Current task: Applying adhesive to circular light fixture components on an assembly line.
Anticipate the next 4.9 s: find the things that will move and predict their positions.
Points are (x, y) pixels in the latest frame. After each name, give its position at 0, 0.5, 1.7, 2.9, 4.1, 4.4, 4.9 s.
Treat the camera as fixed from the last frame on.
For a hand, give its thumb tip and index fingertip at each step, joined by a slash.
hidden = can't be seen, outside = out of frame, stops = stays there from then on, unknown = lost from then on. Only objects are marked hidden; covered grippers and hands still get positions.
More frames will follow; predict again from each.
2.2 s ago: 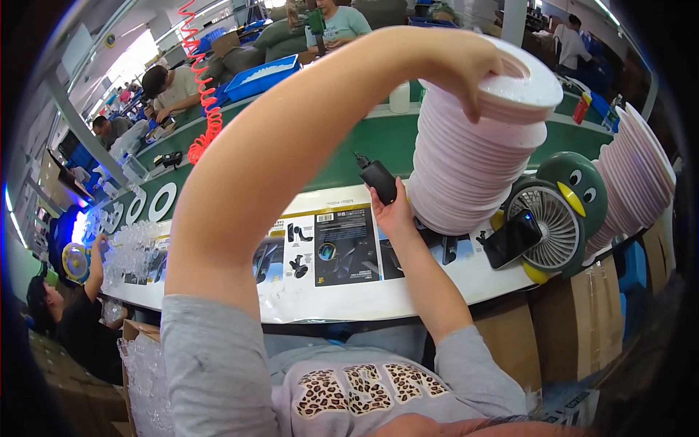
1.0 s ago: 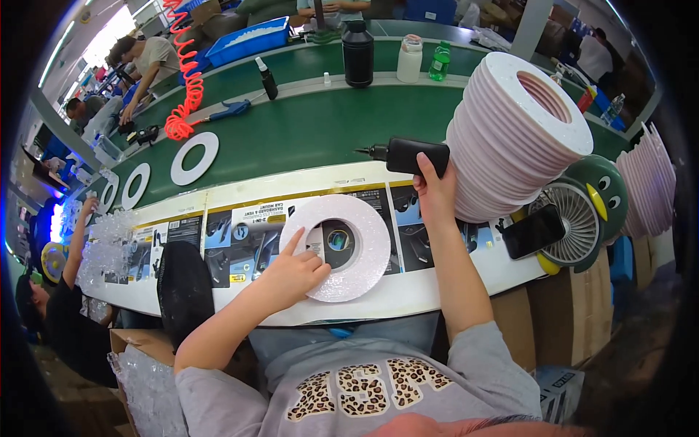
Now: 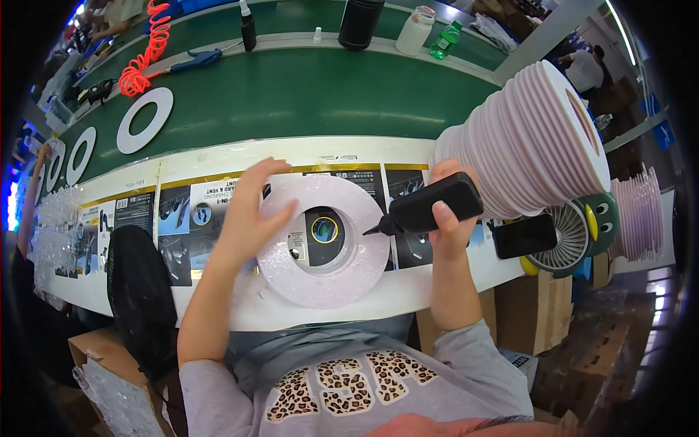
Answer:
black glue bottle with nozzle: (433, 204) (422, 212) (403, 218) hidden (402, 232) (401, 233) (417, 219)
left hand: (287, 197)/(281, 169) (290, 218)/(298, 175) (261, 179)/(263, 164) stops
right hand: (433, 206)/(444, 180) (417, 214)/(421, 178) (388, 222)/(393, 187) unknown

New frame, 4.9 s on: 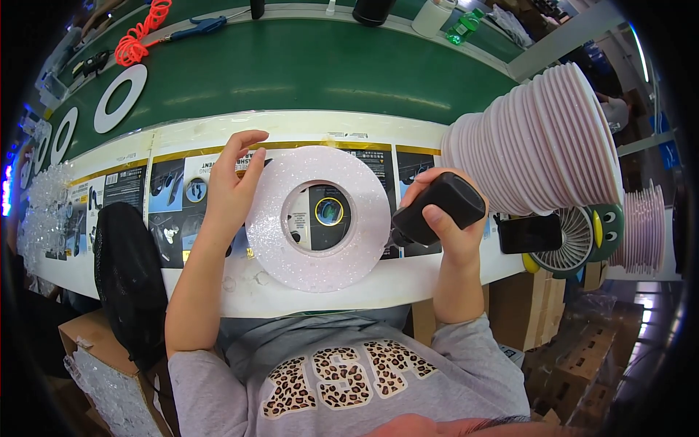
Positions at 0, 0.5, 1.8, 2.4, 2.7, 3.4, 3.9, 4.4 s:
black glue bottle with nozzle: (437, 209) (434, 207) (443, 205) (404, 245) (386, 260) (372, 260) (348, 266) (345, 262)
right hand: (420, 213)/(419, 178) (415, 208)/(415, 176) (485, 189)/(447, 143) (488, 233)/(437, 205) (460, 214)/(404, 235) (436, 213)/(388, 239) (408, 214)/(360, 240) (398, 210)/(357, 239)

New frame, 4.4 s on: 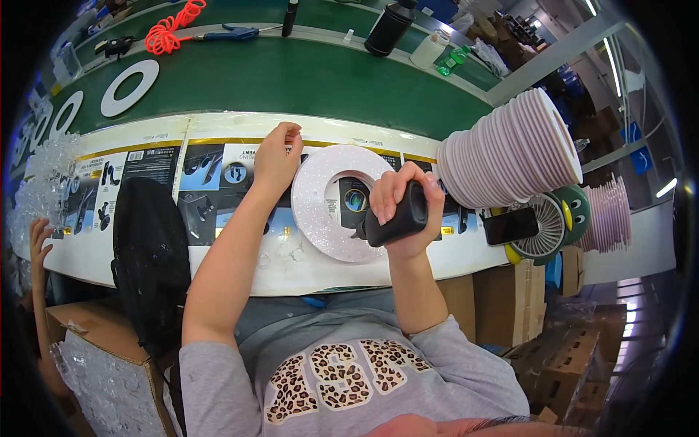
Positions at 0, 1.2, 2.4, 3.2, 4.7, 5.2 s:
black glue bottle with nozzle: (394, 216) (396, 240) (410, 227) (359, 193) (330, 197) (319, 155)
right hand: (433, 175)/(403, 199) (436, 203)/(403, 227) (453, 189)/(421, 207) (388, 148)/(362, 174) (350, 145)/(329, 176) (340, 101)/(320, 132)

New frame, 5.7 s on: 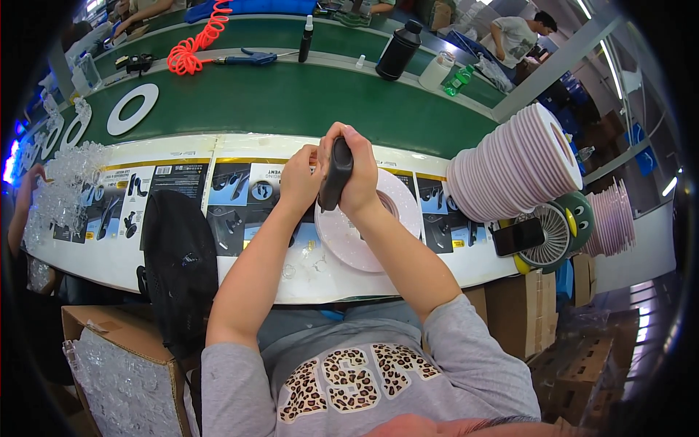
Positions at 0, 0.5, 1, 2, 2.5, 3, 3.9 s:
black glue bottle with nozzle: (335, 173) (358, 166) (359, 168) (426, 167) (427, 172) stops
white glittery ring: (368, 216) (368, 216) (368, 216) (407, 217) (394, 212) (362, 86) (362, 86)
left hand: (325, 158)/(319, 152) (320, 159)/(318, 153) (320, 159)/(318, 153) (345, 196)/(334, 171) (315, 168)/(311, 172) (255, 131)/(259, 133) (280, 150)/(277, 140)
right hand: (349, 128)/(329, 153) (377, 118)/(357, 140) (374, 122)/(360, 147) (447, 159)/(439, 157) (447, 163)/(440, 161) (448, 164)/(442, 162) (449, 158)/(436, 162)

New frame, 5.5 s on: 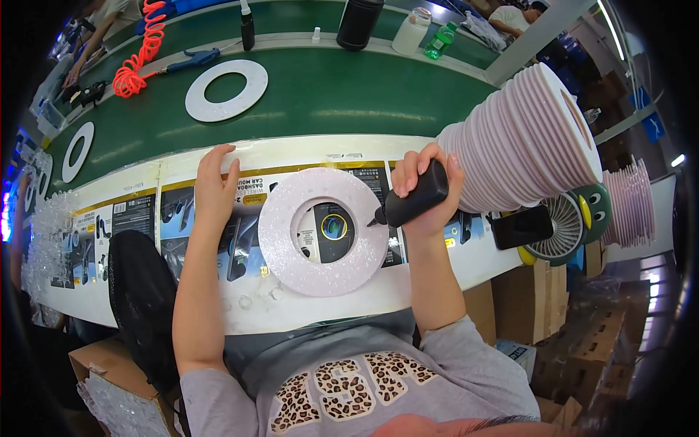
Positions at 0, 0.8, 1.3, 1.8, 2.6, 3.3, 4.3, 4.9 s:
black glue bottle with nozzle: (415, 196) (415, 195) (427, 190) (425, 181) (421, 169) (419, 153) (409, 155) (407, 155)
right hand: (457, 155)/(425, 172) (456, 154)/(427, 170) (468, 155)/(438, 167) unknown

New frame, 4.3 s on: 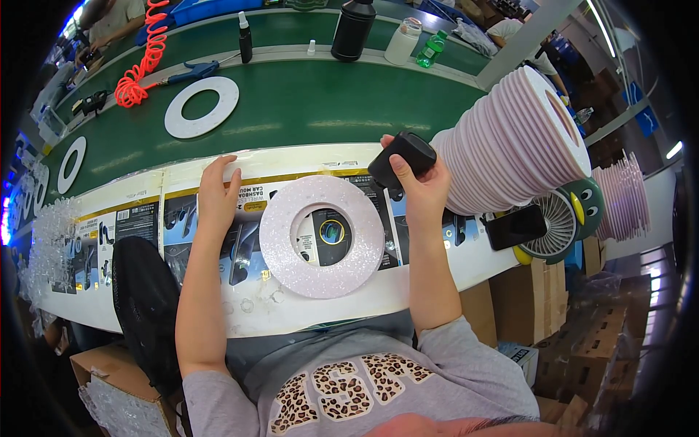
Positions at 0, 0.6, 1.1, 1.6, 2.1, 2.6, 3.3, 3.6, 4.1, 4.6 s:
black glue bottle with nozzle: (401, 161) (399, 160) (400, 161) (398, 164) (384, 169) (384, 169) (384, 170) (388, 167) (389, 177) (370, 173)
right hand: (392, 156)/(402, 137) (390, 154)/(398, 137) (392, 153)/(399, 138) (392, 157)/(398, 141) (376, 165)/(382, 148) (376, 165)/(381, 149) (378, 165)/(383, 149) (381, 161)/(387, 143) (382, 166)/(393, 159) (381, 162)/(396, 173)

